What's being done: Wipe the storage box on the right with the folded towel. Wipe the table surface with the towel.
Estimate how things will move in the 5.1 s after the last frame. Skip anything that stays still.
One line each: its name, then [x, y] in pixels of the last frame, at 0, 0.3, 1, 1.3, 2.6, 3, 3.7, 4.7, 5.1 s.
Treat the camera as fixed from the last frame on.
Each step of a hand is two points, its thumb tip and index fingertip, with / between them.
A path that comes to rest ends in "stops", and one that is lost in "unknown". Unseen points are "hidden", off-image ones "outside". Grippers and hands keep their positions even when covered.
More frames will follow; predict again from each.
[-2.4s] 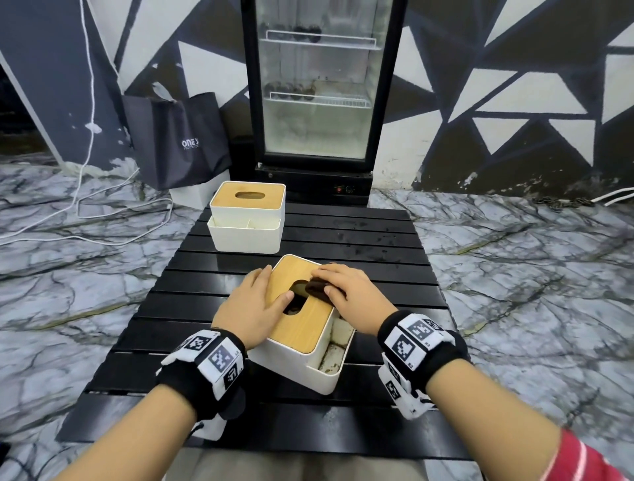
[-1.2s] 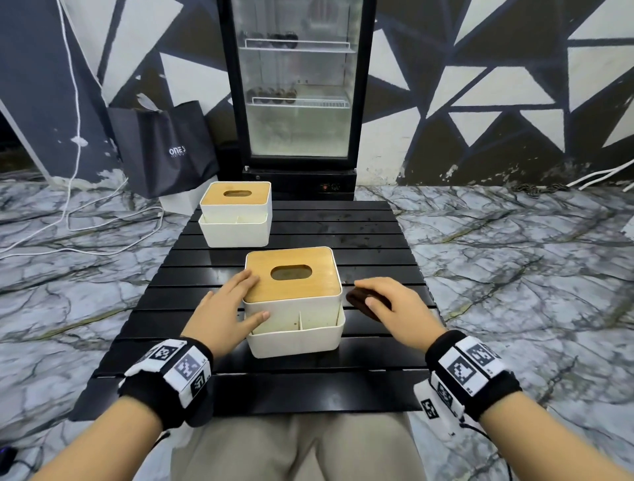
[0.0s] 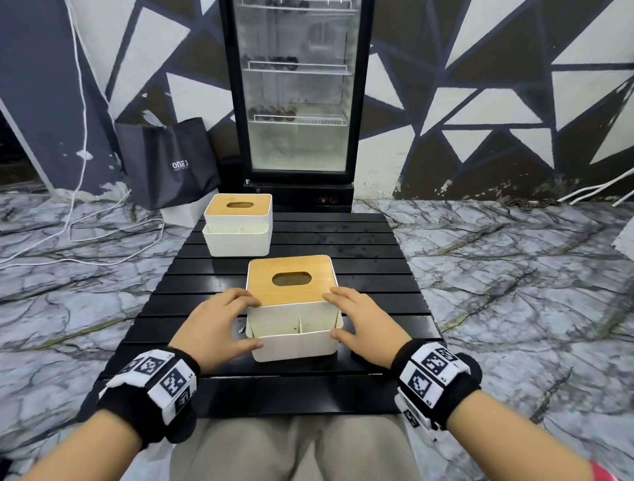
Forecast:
white storage box with wooden lid: [292, 306] [293, 307] [341, 253] [352, 236] [355, 224] stops
dark brown towel: hidden hidden [381, 367] [381, 367] [381, 367] [381, 367] hidden [355, 315] [346, 310]
left hand: [266, 345]/[261, 307] [255, 346]/[261, 307] [313, 266]/[318, 242] [324, 247]/[329, 225] [337, 244]/[333, 215] [341, 301]/[336, 271] [338, 328]/[330, 289] stops
right hand: [329, 329]/[320, 291] [331, 327]/[322, 292] [372, 268]/[366, 244] [380, 249]/[375, 228] [379, 242]/[377, 215] [363, 303]/[351, 288] [367, 321]/[345, 306] [366, 304]/[346, 284] [356, 305]/[340, 281]

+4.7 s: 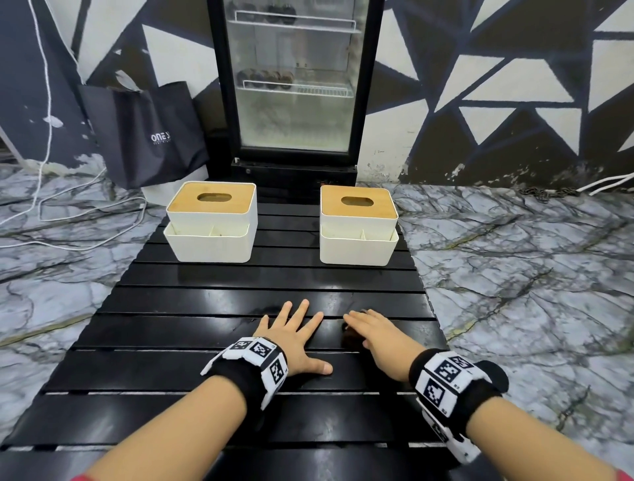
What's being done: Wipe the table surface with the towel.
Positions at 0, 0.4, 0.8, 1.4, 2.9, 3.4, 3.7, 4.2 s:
dark brown towel: [353, 335] [342, 328] [345, 353] [370, 390] [221, 369] [210, 374] [227, 337] [256, 326]
left hand: [331, 370]/[322, 312] [332, 370]/[322, 312] [332, 369]/[322, 312] [370, 457]/[353, 375] [201, 410]/[178, 331] stops
right hand: [367, 336]/[343, 307] [355, 335]/[336, 301] [358, 360]/[335, 327] [390, 412]/[368, 369] [214, 386]/[189, 356] [206, 397]/[179, 362] [228, 349]/[203, 321] [258, 340]/[239, 309]

